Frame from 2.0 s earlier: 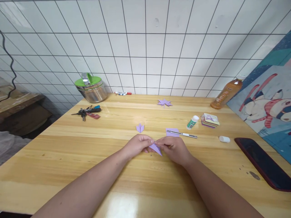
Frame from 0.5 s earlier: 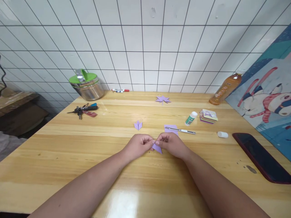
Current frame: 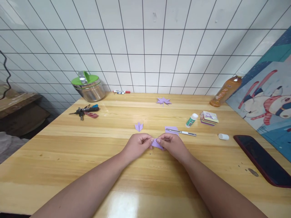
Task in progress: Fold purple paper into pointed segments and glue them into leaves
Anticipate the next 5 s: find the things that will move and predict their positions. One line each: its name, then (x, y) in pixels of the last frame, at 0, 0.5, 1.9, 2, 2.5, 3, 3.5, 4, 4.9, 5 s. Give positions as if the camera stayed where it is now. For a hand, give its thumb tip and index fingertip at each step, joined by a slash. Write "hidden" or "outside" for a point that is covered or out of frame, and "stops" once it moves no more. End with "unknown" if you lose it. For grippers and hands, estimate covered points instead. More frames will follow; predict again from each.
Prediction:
purple folded paper: (156, 144) (156, 140) (156, 133) stops
left hand: (154, 139)/(154, 145) (154, 138)/(153, 141) (153, 137)/(152, 136) (154, 137)/(153, 135) (155, 136)/(156, 141) (156, 137)/(158, 145) (156, 140)/(158, 145) (158, 140)/(158, 146) (157, 140)/(156, 145) (157, 140)/(155, 146)
right hand: (156, 141)/(158, 142) (160, 143)/(156, 135) (158, 140)/(156, 139) (157, 138)/(156, 138) (157, 138)/(158, 139) (157, 137)/(159, 139) (157, 138)/(160, 138) (157, 137)/(161, 139) (157, 137)/(160, 143) (157, 138)/(158, 142)

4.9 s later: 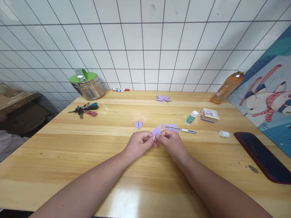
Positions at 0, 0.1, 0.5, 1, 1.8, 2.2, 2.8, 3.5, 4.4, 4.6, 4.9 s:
purple folded paper: (157, 131) (156, 132) (158, 134) (158, 134) (155, 133) (153, 135) (153, 134) (152, 133) (152, 134) stops
left hand: (156, 138)/(156, 143) (156, 138)/(155, 144) (157, 139)/(156, 141) (158, 138)/(157, 143) (155, 138)/(155, 139) (154, 135)/(153, 138) (155, 137)/(153, 137) (152, 133)/(153, 135) (153, 134)/(154, 135) stops
right hand: (156, 135)/(160, 141) (156, 136)/(157, 140) (156, 134)/(159, 138) (157, 135)/(156, 136) (155, 138)/(159, 142) (156, 136)/(156, 141) (160, 135)/(157, 131) (160, 138)/(155, 134) (161, 140)/(155, 139) (158, 140)/(157, 141) (158, 141)/(157, 138)

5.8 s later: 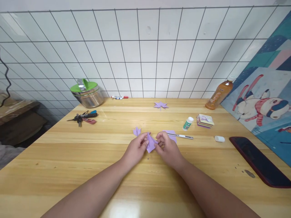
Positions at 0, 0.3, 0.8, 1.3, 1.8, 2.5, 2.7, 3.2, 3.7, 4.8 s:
purple folded paper: (151, 144) (150, 142) (151, 144) (150, 138) (153, 137) (152, 139) (151, 139) stops
left hand: (150, 141)/(151, 133) (151, 145)/(151, 132) (150, 146)/(152, 137) (150, 140)/(152, 142) (152, 142)/(155, 142) (153, 142)/(153, 142) stops
right hand: (156, 144)/(157, 138) (155, 147)/(151, 141) (156, 147)/(154, 144) (162, 148)/(151, 145) (157, 143)/(156, 142) (160, 138)/(156, 137) (158, 139)/(155, 139) (155, 147)/(154, 136) (155, 148)/(154, 138) (156, 147)/(153, 145)

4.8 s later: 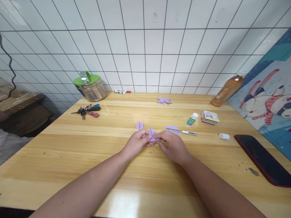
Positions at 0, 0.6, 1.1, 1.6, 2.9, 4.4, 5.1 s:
left hand: (154, 135)/(155, 137) (156, 137)/(154, 138) (158, 140)/(156, 143) (157, 141)/(156, 144) (156, 140)/(156, 139) (157, 139)/(158, 139) (159, 144)/(158, 142)
right hand: (159, 142)/(155, 139) (159, 140)/(155, 139) (158, 140)/(159, 135) (157, 143)/(155, 134) (159, 141)/(157, 141) (160, 137)/(157, 127) (158, 140)/(158, 141)

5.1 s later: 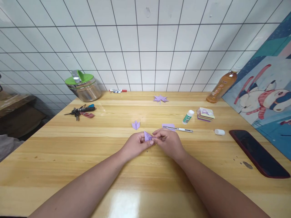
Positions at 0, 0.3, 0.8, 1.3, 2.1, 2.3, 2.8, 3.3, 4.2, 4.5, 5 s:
left hand: (155, 142)/(155, 141) (154, 142)/(154, 141) (154, 141)/(154, 140) (152, 140)/(154, 136) (153, 141)/(148, 124) (154, 142)/(147, 124) (153, 139)/(152, 127) (154, 138)/(157, 138) (156, 141)/(156, 140) (155, 141)/(155, 142) (154, 140)/(153, 141)
right hand: (154, 138)/(154, 140) (154, 139)/(152, 137) (153, 140)/(152, 136) (153, 138)/(150, 137) (153, 139)/(151, 138) (154, 135)/(155, 136) (153, 136)/(152, 138) (154, 134)/(152, 131) (153, 137)/(156, 138) stops

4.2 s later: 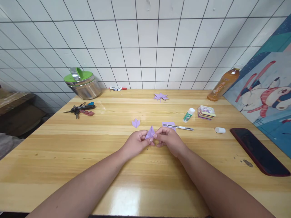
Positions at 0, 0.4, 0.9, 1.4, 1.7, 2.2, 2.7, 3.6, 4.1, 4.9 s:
left hand: (156, 139)/(156, 138) (155, 139)/(155, 140) (154, 138)/(153, 139) (155, 139)/(157, 140) (155, 138)/(155, 142) (149, 132)/(148, 138) (146, 128)/(147, 134) (149, 130)/(148, 132) (152, 137)/(152, 134) (151, 133)/(151, 133)
right hand: (153, 135)/(156, 136) (151, 136)/(154, 136) (153, 131)/(155, 136) (153, 131)/(154, 133) (158, 130)/(160, 133) (156, 131)/(159, 135) (157, 133)/(157, 136) (154, 137)/(151, 136) (159, 133)/(155, 134) (158, 138)/(151, 136)

